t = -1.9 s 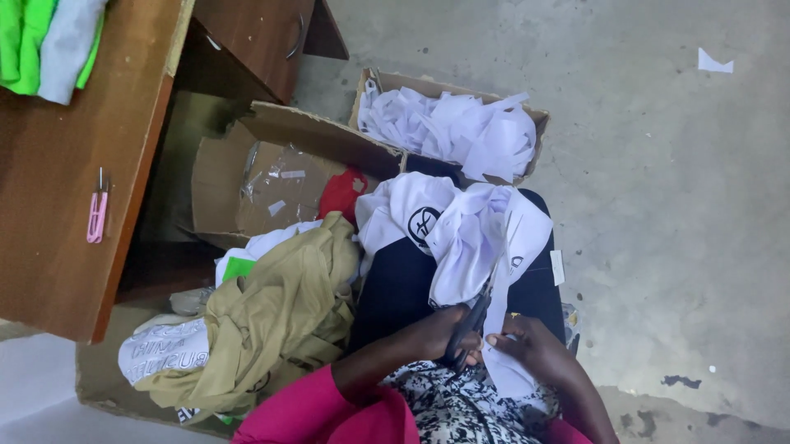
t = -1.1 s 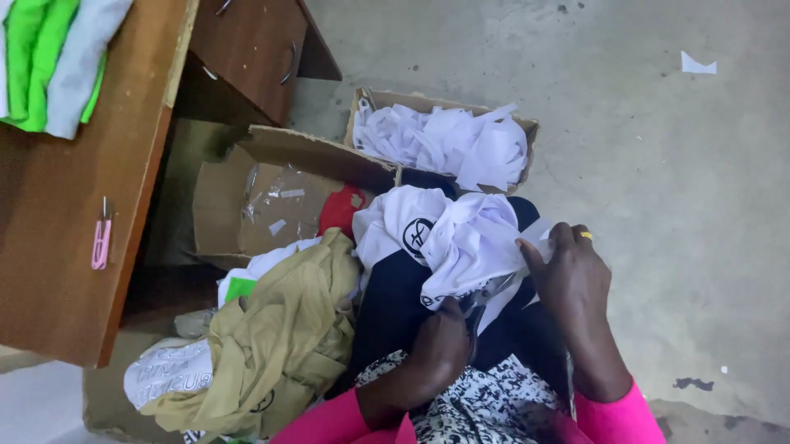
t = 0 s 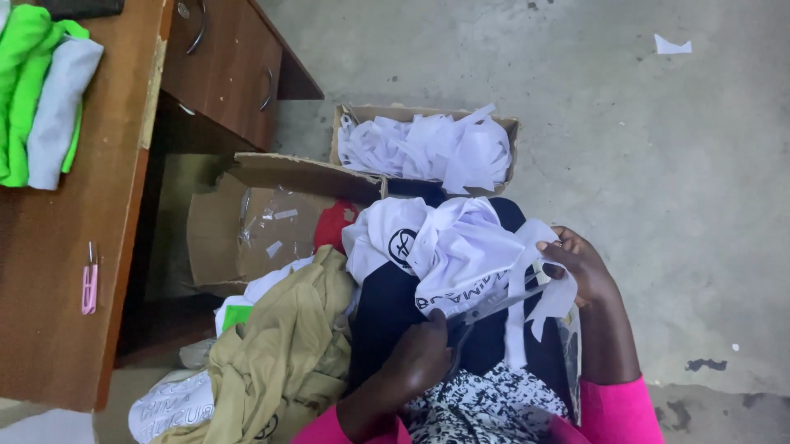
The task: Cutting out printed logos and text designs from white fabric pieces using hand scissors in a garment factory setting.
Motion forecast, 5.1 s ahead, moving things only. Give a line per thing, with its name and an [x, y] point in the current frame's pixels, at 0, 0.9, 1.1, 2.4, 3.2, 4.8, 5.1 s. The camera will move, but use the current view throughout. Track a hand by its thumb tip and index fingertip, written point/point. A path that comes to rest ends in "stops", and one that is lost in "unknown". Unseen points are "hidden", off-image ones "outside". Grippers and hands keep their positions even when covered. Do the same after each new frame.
large black-handled scissors: [467, 323] [450, 333] [460, 334] [480, 323] [453, 287] hidden [418, 266]
white backing offcut strip: [536, 274] [515, 289] [519, 288] [507, 318] [558, 322] [481, 144] hidden
left hand: [444, 351]/[432, 320] [430, 381]/[418, 363] [435, 369]/[425, 355] [465, 359]/[465, 352] [453, 324]/[439, 314] unknown
right hand: [539, 245]/[540, 236] [518, 270]/[509, 269] [519, 271]/[516, 280] [501, 300]/[505, 314] [567, 297]/[553, 286] [515, 149]/[518, 146] [544, 200]/[517, 203]

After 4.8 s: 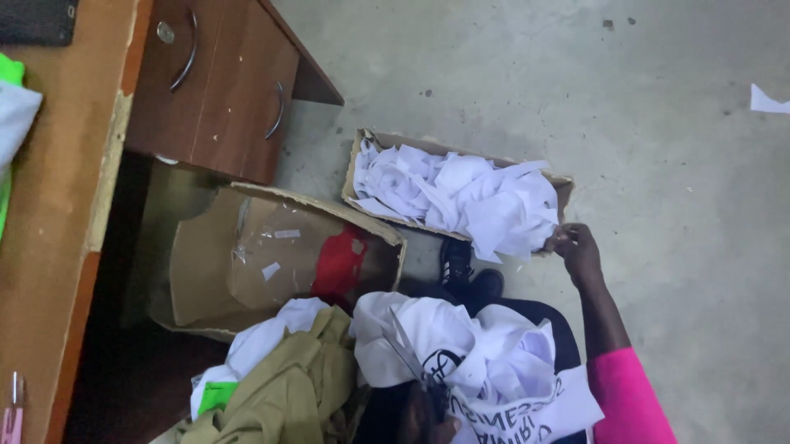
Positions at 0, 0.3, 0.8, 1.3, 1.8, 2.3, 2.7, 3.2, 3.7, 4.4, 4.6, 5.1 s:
large black-handled scissors: hidden [425, 411] outside [440, 383] outside outside outside outside outside outside outside outside
white shirt with black lettering: [475, 364] [475, 364] outside [466, 417] [452, 398] [445, 410] [440, 415] [455, 422] [438, 408] [449, 407] [451, 408] [428, 381]
right hand: [561, 235]/[565, 228] [614, 408]/[566, 368] outside outside outside outside outside outside outside outside outside outside/[488, 404]

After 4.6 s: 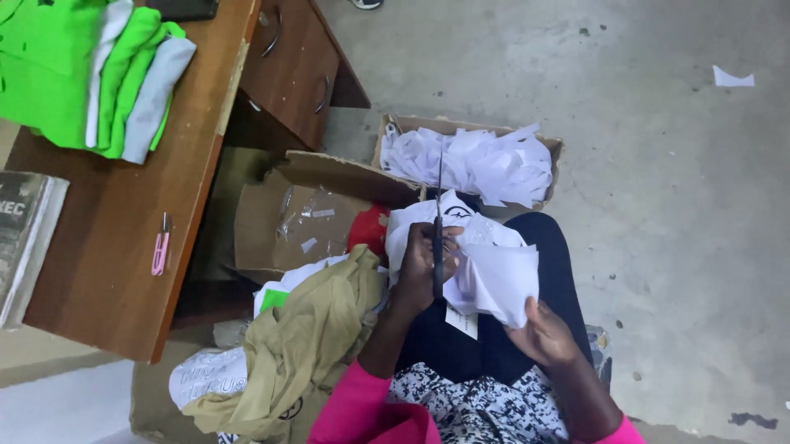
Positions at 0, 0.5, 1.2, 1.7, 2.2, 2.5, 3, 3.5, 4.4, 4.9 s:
large black-handled scissors: [438, 227] [467, 332] [458, 341] [453, 334] [452, 322] [446, 314] [429, 311] [423, 227] [475, 283] [510, 320]
white shirt with black lettering: [469, 257] [450, 241] [445, 244] [445, 247] [443, 249] [442, 247] [445, 247] [454, 252] [453, 239] [449, 247]
narrow white backing offcut strip: hidden hidden hidden hidden hidden [471, 290] [459, 307] [496, 339] [481, 325] [488, 287]
left hand: [457, 261]/[443, 233] [472, 380]/[457, 367] [470, 378]/[457, 362] [470, 370]/[460, 362] [466, 364]/[452, 352] [460, 351]/[444, 343] [445, 338]/[436, 335] [432, 260]/[406, 241] [461, 301]/[443, 288] [473, 318]/[470, 316]
right hand: [529, 297]/[498, 284] [515, 225]/[492, 211] [490, 262]/[468, 259] [482, 282]/[468, 289] [485, 297]/[474, 299] [481, 308]/[479, 324] [465, 327]/[459, 322] [489, 311]/[489, 317] [477, 281]/[475, 295] [467, 249]/[484, 264]

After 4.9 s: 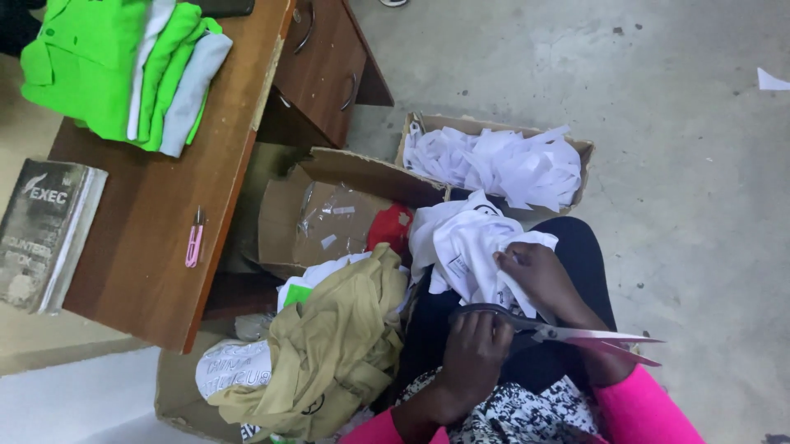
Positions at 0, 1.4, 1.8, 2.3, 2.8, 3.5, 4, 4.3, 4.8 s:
large black-handled scissors: [543, 332] [458, 346] [435, 362] [445, 345] [452, 344] [467, 331] [468, 317] [457, 303] [499, 229]
white shirt with black lettering: [479, 253] [484, 255] [478, 255] [475, 254] [474, 253] [467, 251] [462, 250] [464, 248] [482, 248]
narrow white backing offcut strip: [518, 296] [524, 323] [530, 328] [525, 331] [525, 335] [501, 344] [493, 342] [488, 332] [556, 179]
left hand: [504, 327]/[501, 325] [447, 381]/[440, 362] [415, 406]/[408, 390] [427, 378]/[418, 366] [435, 369]/[425, 361] [453, 367]/[439, 355] [462, 356]/[446, 335] [465, 322]/[454, 308] [508, 255]/[497, 240]
right hand: [498, 255]/[515, 272] [505, 284]/[500, 293] [502, 288]/[493, 289] [500, 291]/[506, 305] [504, 303]/[504, 313] [483, 322]/[494, 332] [472, 323]/[484, 337] [471, 320]/[474, 329] [544, 165]/[539, 173]

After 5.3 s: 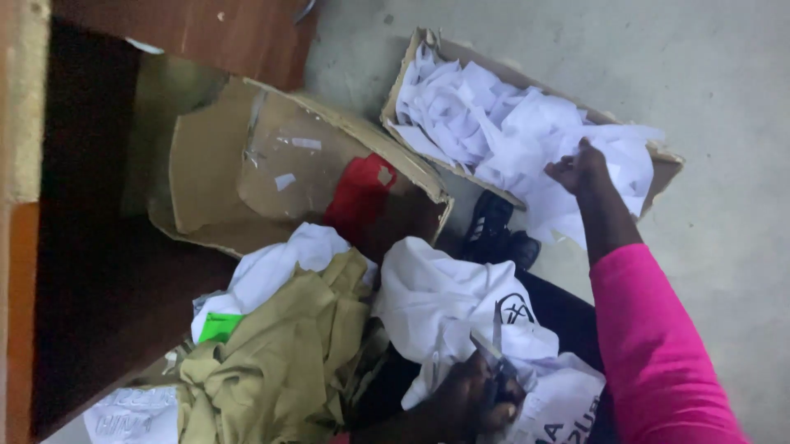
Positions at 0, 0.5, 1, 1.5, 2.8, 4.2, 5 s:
large black-handled scissors: [497, 360] outside outside outside outside outside outside
white shirt with black lettering: [475, 333] [471, 388] outside outside [514, 413] outside outside
left hand: [513, 386]/[503, 371] [499, 424]/[481, 390] outside outside outside outside outside
right hand: [580, 137]/[567, 150] [512, 346]/[502, 306] outside outside outside outside outside

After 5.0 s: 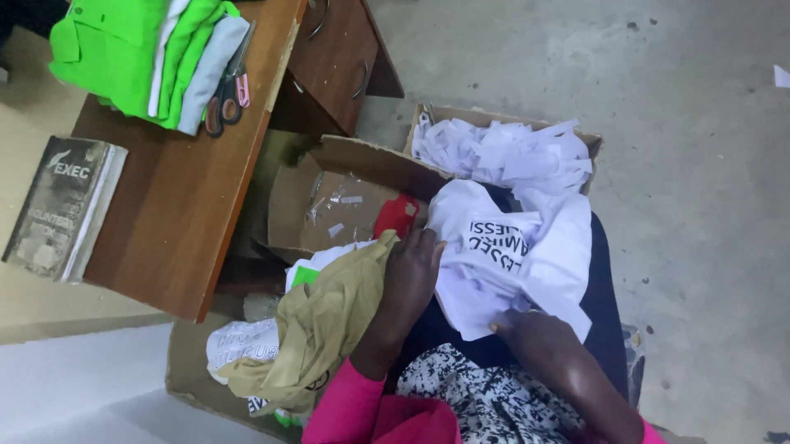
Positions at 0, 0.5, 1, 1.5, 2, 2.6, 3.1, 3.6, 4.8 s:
white shirt with black lettering: [509, 257] [503, 264] [479, 246] [493, 252] [489, 255] [495, 261] [489, 268] [490, 266] [498, 281]
left hand: [443, 248]/[434, 246] [437, 297]/[431, 268] [502, 316]/[503, 288] [523, 307]/[522, 292] [439, 319]/[450, 305] [439, 289]/[439, 283] [491, 340]/[489, 324] [491, 326]/[486, 340] [498, 370]/[493, 369]
right hand: [497, 331]/[499, 325] [497, 271]/[494, 259] [514, 261]/[512, 241] [580, 306]/[589, 288] [524, 308]/[519, 267] [548, 346]/[532, 337] [501, 358]/[494, 350] [508, 340]/[501, 328] [535, 382]/[530, 370]

